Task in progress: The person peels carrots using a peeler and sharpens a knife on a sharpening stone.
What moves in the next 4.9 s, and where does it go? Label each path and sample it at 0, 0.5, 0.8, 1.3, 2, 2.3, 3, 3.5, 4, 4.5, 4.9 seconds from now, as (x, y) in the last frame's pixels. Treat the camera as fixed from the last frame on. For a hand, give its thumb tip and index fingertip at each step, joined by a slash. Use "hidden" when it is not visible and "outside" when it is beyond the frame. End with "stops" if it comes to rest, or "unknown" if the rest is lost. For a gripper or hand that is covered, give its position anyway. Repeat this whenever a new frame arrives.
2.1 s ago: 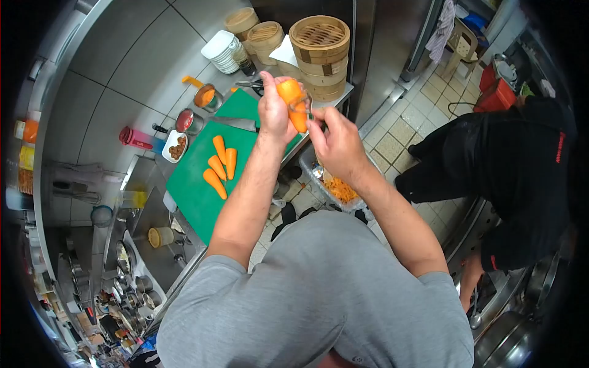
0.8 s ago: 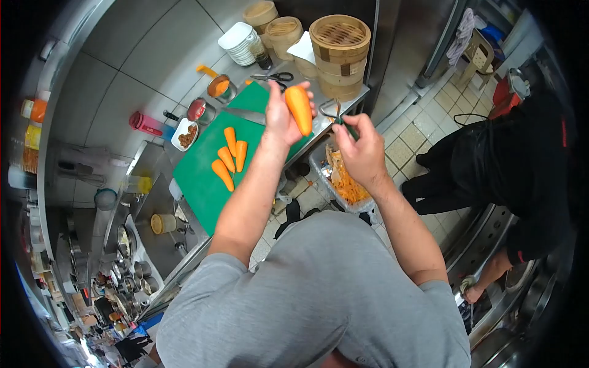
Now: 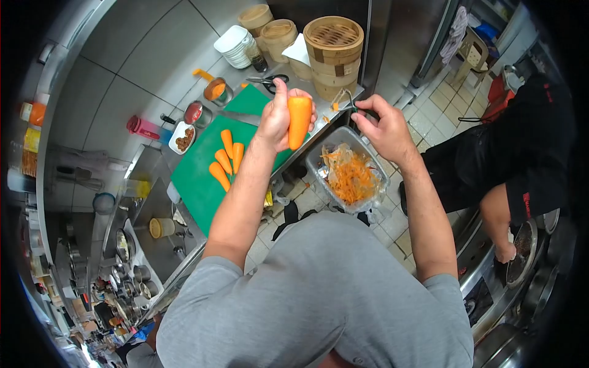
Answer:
thick carrot: (298, 121) (293, 106) (308, 108) (309, 116) (300, 101) (302, 99) (305, 116) (299, 119) (300, 107) (309, 107) (296, 103)
green-handled peeler: (348, 103) (330, 132) (319, 115) (325, 94) (323, 131) (320, 113) (319, 101) (339, 109) (323, 125) (318, 95) (335, 125)
left hand: (273, 78)/(308, 98) (258, 78)/(293, 85) (273, 80)/(307, 86) (281, 79)/(315, 91) (265, 73)/(297, 79) (264, 74)/(297, 79) (280, 73)/(311, 95) (275, 73)/(309, 101) (265, 71)/(300, 84) (271, 71)/(306, 82) (260, 80)/(300, 85)
right hand: (352, 119)/(356, 109) (331, 150)/(338, 142) (321, 129)/(329, 121) (327, 106)/(335, 101) (319, 142)/(327, 134) (323, 130)/(332, 121) (332, 110)/(334, 98) (347, 117)/(350, 109) (323, 140)/(329, 130) (320, 115)/(331, 104) (338, 139)/(344, 132)

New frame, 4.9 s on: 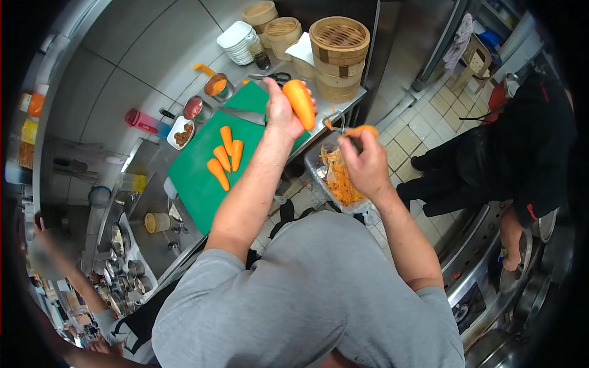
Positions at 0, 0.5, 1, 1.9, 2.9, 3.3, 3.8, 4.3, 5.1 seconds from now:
thick carrot: (300, 103) (350, 98) (390, 55) (393, 117) (408, 149) (367, 153) (345, 141) (356, 120) (328, 94)
green-handled peeler: (339, 127) (387, 82) (438, 49) (422, 105) (431, 138) (390, 137) (390, 131) (369, 107) (363, 156)
clear bag of dried noodles: hidden hidden hidden hidden (32, 245) (81, 316) hidden hidden hidden
left hand: (265, 78)/(304, 85) (319, 53)/(348, 70) unknown
right hand: (341, 141)/(348, 135) (358, 97)/(366, 81) (399, 57)/(418, 55) (399, 114)/(396, 105) (408, 156)/(421, 151) (363, 160)/(374, 148) (368, 147)/(375, 133) (374, 122)/(384, 120) (367, 156)/(377, 150)

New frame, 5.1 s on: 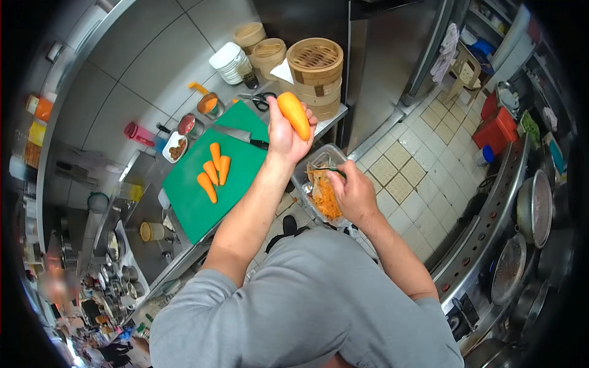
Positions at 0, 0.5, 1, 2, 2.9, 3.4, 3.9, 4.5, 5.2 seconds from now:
thick carrot: (294, 114) (294, 121) (291, 136) (298, 139) (297, 152) (286, 149) (269, 160) (200, 195) (202, 198)
green-handled peeler: (326, 169) (337, 177) (340, 161) (299, 134) (337, 164) (318, 183) (322, 192) (331, 183) (340, 181)
left hand: (269, 99)/(301, 103) (262, 110)/(286, 109) (260, 118)/(291, 117) (263, 120)/(290, 125) (266, 132)/(294, 139) (251, 136)/(278, 137) (233, 158)/(258, 152) (204, 197)/(190, 196) (281, 240)/(268, 225)
right hand: (329, 169)/(339, 164) (332, 176)/(341, 172) (338, 167)/(346, 163) (302, 145)/(308, 141) (335, 172)/(341, 167) (317, 186)/(322, 179) (326, 195)/(331, 189) (331, 188)/(335, 185) (337, 177)/(339, 183)

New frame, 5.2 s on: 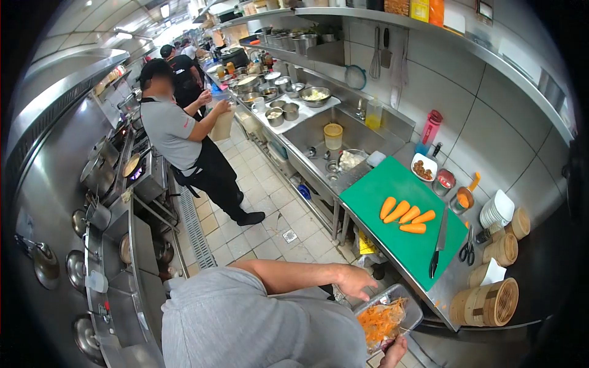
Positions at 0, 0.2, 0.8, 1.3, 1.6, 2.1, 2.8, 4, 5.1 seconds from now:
green-handled peeler: (399, 337) (393, 340) hidden hidden hidden (414, 231) (349, 29) (372, 35) (372, 35)
black-handled chef's knife: (441, 239) (441, 239) (441, 239) (441, 239) (441, 239) (441, 239) (441, 239) (441, 240) (427, 271)
left hand: (364, 302)/(376, 286) (365, 303)/(377, 288) (443, 338)/(453, 324) (407, 206)/(396, 190) (412, 166)/(412, 157) (395, 226)/(409, 213) (353, 31)/(351, 33) (360, 71)/(362, 73) (452, 263)/(456, 280)
right hand: (402, 335)/(396, 336) (402, 336)/(397, 337) (400, 346)/(395, 347) (416, 317)/(418, 315) (429, 262)/(429, 260) (431, 220)/(422, 217) (407, 235)/(402, 237) (432, 248)/(437, 253) (391, 308)/(397, 315)

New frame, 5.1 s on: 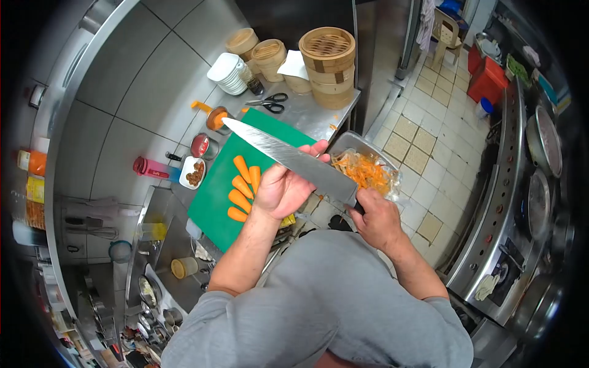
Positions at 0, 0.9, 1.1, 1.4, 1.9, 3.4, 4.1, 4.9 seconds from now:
thick carrot: (237, 214) (237, 214) (237, 214) (234, 209) (233, 188) (238, 170) stops
black-handled chef's knife: (299, 164) (313, 179) (336, 162) (353, 157) (354, 173) (374, 164) (389, 175) (385, 152)
long peeled carrot: (240, 201) (240, 201) (240, 201) (241, 199) (238, 172) (240, 158) (242, 160) (244, 162)
short peeled carrot: (242, 186) (242, 186) (242, 186) (242, 186) (243, 164) hidden hidden (246, 149)
tapered peeled carrot: (242, 167) (242, 167) (242, 167) (242, 167) (249, 151) (248, 128) (248, 132) (249, 136)
blunt peeled carrot: (255, 178) (255, 178) (255, 178) (255, 178) (260, 161) (262, 134) (262, 142) (262, 142)
left hand: (284, 155)/(306, 145) (284, 172)/(308, 167) (275, 199)/(265, 194) (258, 203)/(225, 195) (264, 169)/(238, 159) (264, 128)/(246, 116) (251, 101)/(243, 99) (346, 184)/(345, 162)
right hand: (351, 210)/(359, 201) (348, 211)/(354, 205) (358, 202)/(365, 198) (368, 199)/(376, 198) (368, 210)/(378, 211) (383, 202)/(390, 203) (391, 210)/(399, 213) (389, 192)/(394, 196)

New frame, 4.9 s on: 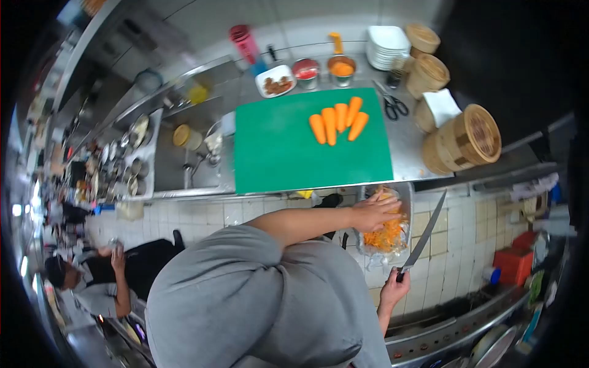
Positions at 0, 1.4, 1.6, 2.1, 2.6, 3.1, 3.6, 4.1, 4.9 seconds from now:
black-handled chef's knife: (422, 238) (242, 176) (182, 193) (160, 184) (173, 164) (157, 162) (150, 168) (164, 161) (174, 168)
left hand: (379, 228)/(397, 215) (180, 197)/(184, 192) (162, 192)/(175, 185) (142, 190)/(151, 173) (153, 171)/(166, 156) (152, 164)/(166, 157) (148, 166)/(161, 158) (158, 161)/(171, 155) (150, 167)/(156, 161)
right hand: (396, 268)/(395, 274) (258, 213)/(265, 206) (204, 214)/(206, 205) (185, 198)/(185, 188) (194, 184)/(197, 175) (173, 180)/(176, 172) (167, 177)/(171, 168) (182, 177)/(187, 168) (191, 183)/(195, 173)

